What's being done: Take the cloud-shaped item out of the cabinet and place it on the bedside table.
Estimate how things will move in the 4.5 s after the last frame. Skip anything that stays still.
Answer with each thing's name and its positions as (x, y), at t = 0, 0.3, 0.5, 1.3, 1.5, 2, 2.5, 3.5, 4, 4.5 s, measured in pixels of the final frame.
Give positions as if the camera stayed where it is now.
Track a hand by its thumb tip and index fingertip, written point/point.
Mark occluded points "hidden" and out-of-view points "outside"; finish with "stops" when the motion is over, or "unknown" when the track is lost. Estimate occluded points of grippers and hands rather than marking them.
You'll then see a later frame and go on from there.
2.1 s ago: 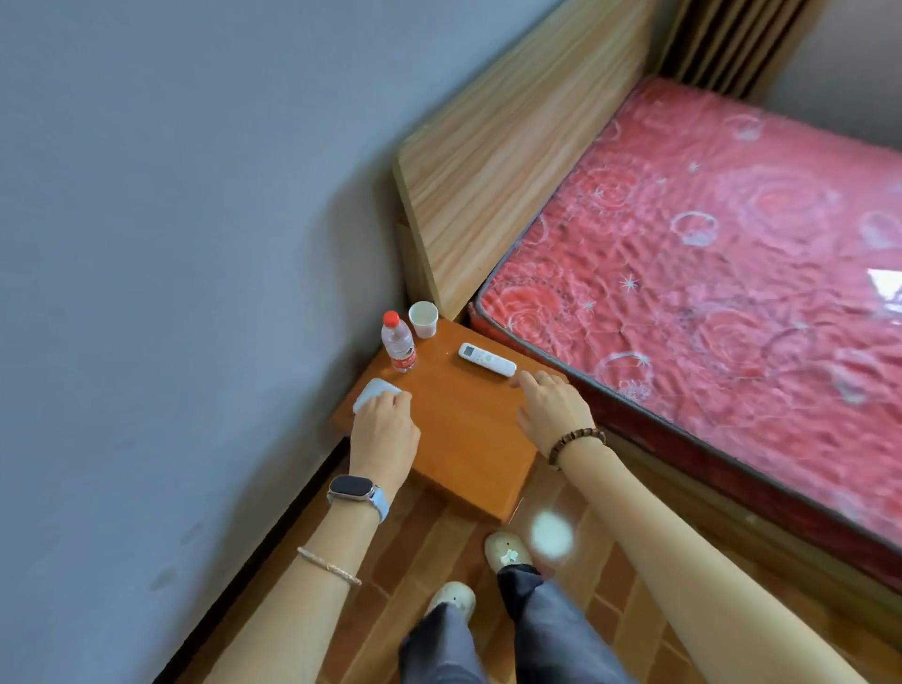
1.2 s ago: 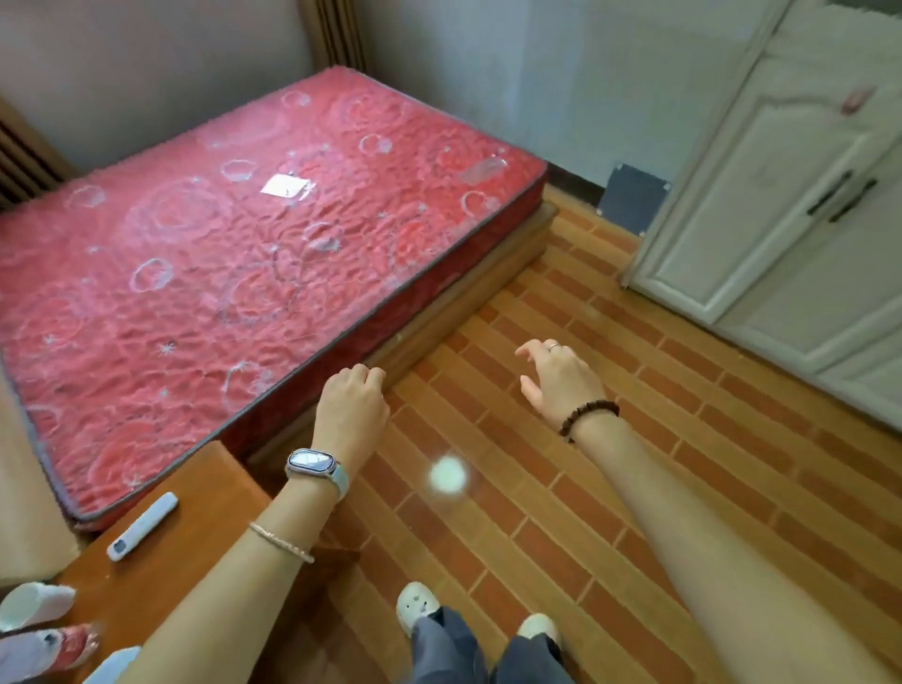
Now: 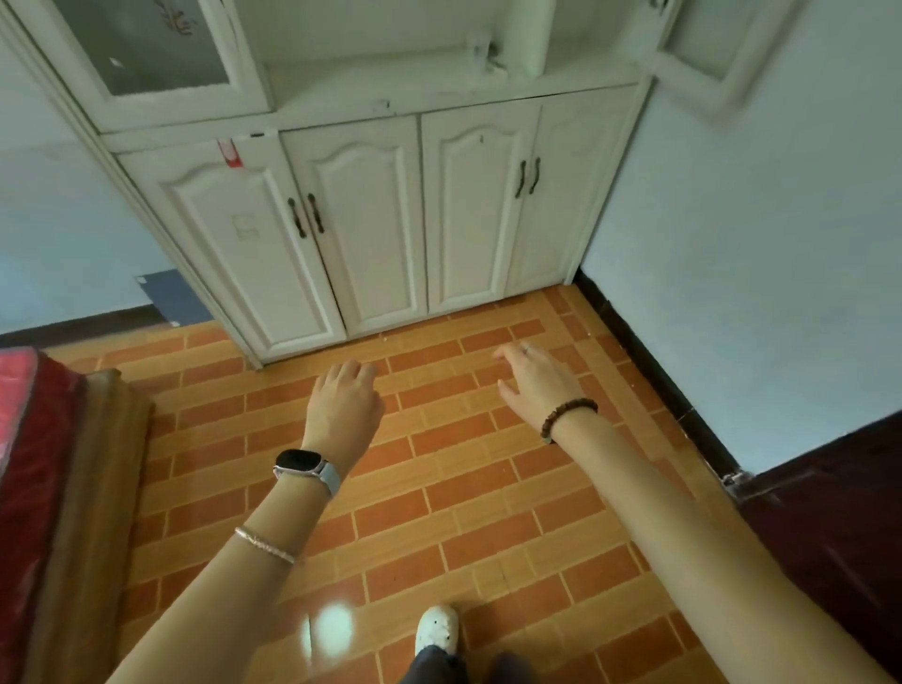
left hand: (369, 398)/(371, 380) (413, 343)/(416, 330) (457, 294)/(459, 280) (570, 178)/(570, 170) (567, 152)/(568, 144) (584, 96)/(589, 89) (607, 29)/(612, 19) outside outside outside
right hand: (502, 373)/(496, 350) (546, 325)/(543, 304) (579, 288)/(575, 270) (649, 191)/(642, 190) (647, 165)/(641, 164) (650, 112)/(646, 110) (662, 30)/(657, 25) outside outside outside

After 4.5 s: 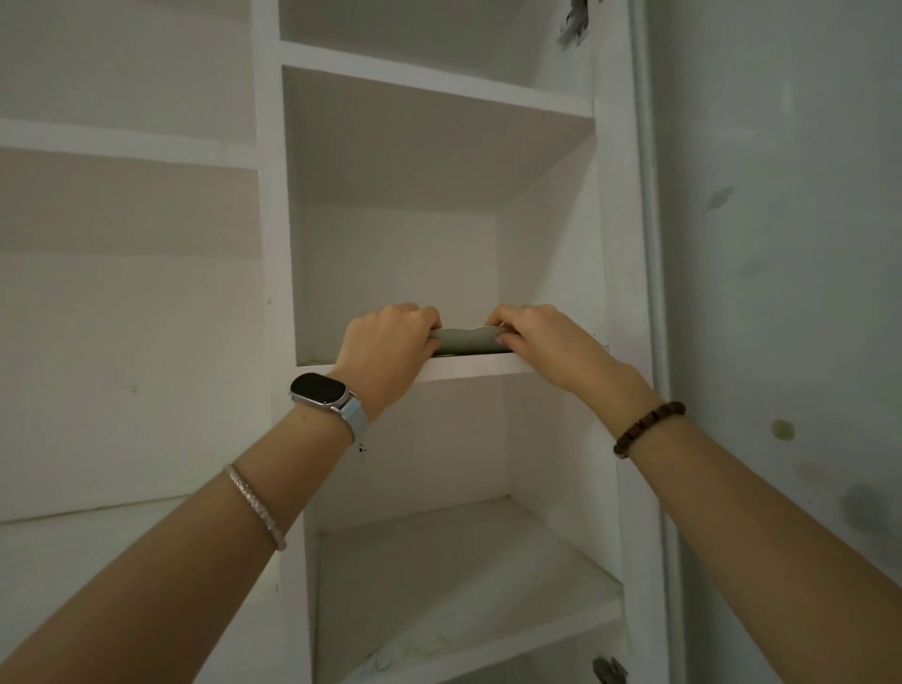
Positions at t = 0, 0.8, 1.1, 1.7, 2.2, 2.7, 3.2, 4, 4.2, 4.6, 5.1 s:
pale green cloud-shaped eye mask: (468, 340) (462, 349) (433, 493) outside hidden hidden hidden hidden hidden hidden hidden
left hand: (431, 327)/(431, 328) (393, 364)/(388, 353) (353, 536)/(340, 544) outside unknown
right hand: (503, 332)/(492, 332) (522, 353)/(529, 346) (505, 508)/(511, 469) outside unknown

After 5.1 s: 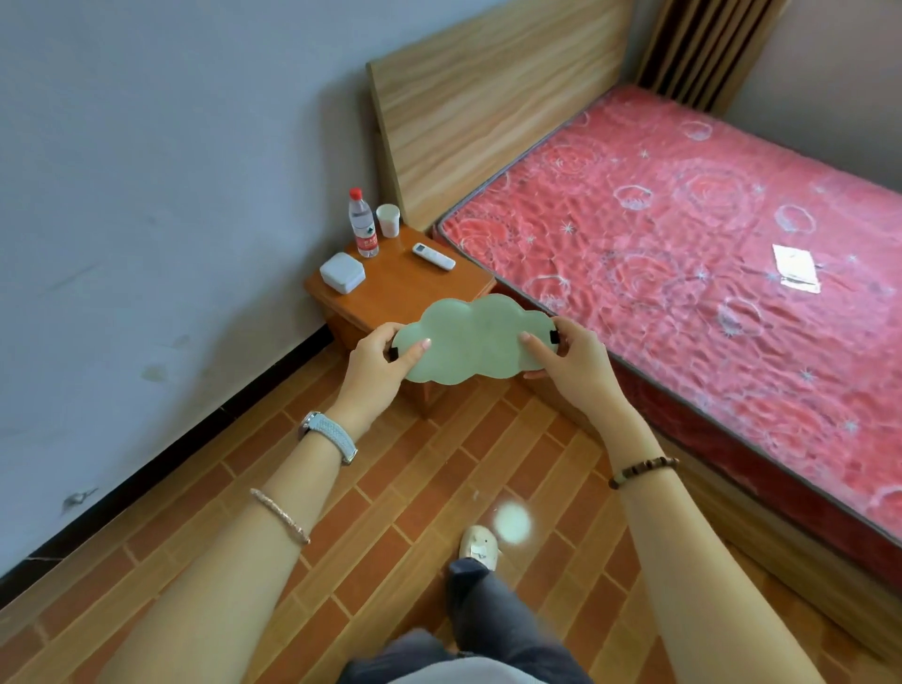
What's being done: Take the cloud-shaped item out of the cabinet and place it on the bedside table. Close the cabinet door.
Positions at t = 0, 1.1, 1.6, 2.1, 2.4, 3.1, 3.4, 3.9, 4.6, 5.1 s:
pale green cloud-shaped eye mask: (472, 340) (430, 181) (392, 218) (389, 266) stops
left hand: (425, 338)/(421, 334) (402, 199)/(399, 196) (373, 238)/(367, 238) (374, 283)/(369, 280) (372, 286)/(369, 284) (373, 253)/(368, 254) (363, 216)/(355, 215) (338, 242)/(329, 241) (357, 493)/(354, 498) outside
right hand: (522, 333)/(527, 332) (455, 165)/(458, 168) (414, 200)/(412, 195) (412, 251)/(405, 245) (406, 260)/(403, 252) (410, 227)/(403, 227) (412, 184)/(402, 185) (384, 186)/(377, 189) (337, 346)/(326, 359) (326, 645)/(316, 661)

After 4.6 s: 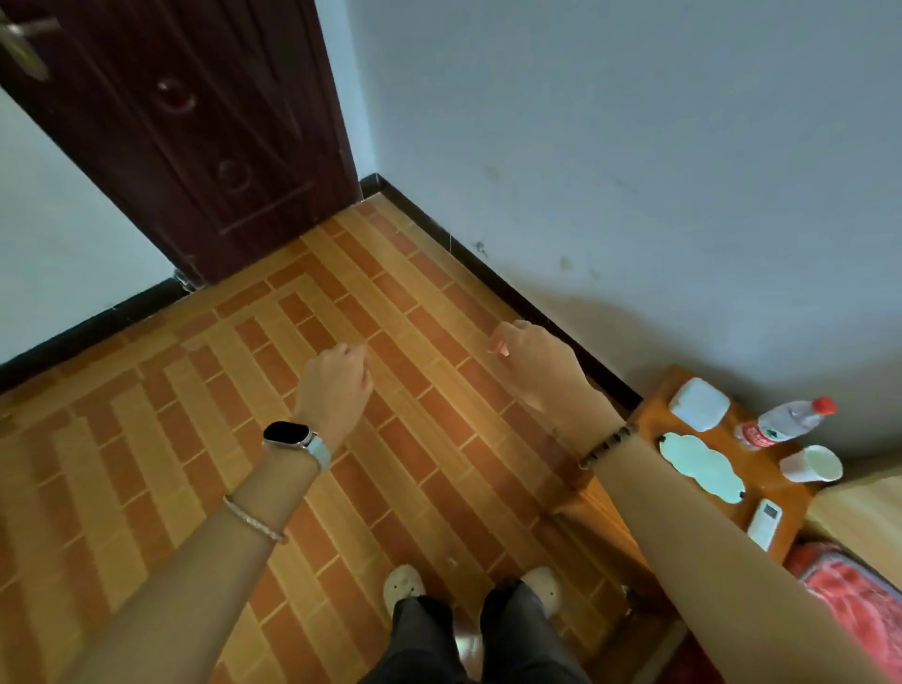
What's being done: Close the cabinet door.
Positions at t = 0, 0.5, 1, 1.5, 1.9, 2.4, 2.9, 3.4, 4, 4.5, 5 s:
left hand: (366, 368)/(365, 367) (119, 421)/(124, 421) outside outside outside outside outside outside outside outside outside
right hand: (503, 349)/(492, 342) (259, 335)/(257, 333) (46, 295)/(48, 298) outside outside outside outside outside outside outside outside

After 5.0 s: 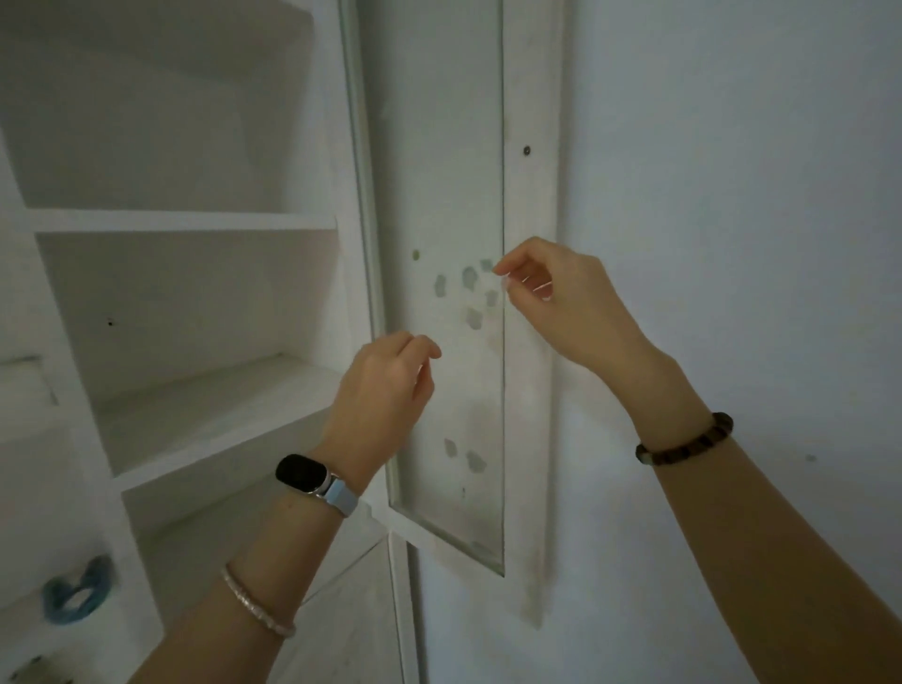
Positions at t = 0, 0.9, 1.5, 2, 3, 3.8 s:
white cabinet door with glass panel: (454, 240) (462, 217) (396, 226) (254, 201) (223, 221) (225, 228)
left hand: (420, 364)/(432, 355) (561, 336)/(559, 322) (463, 363)/(461, 337) (211, 399)/(208, 335) (100, 391)/(67, 325) (97, 383)/(66, 321)
right hand: (514, 280)/(500, 275) (572, 207)/(538, 211) (465, 208)/(449, 214) (215, 221)/(223, 215) (56, 229)/(79, 213) (53, 223)/(74, 223)

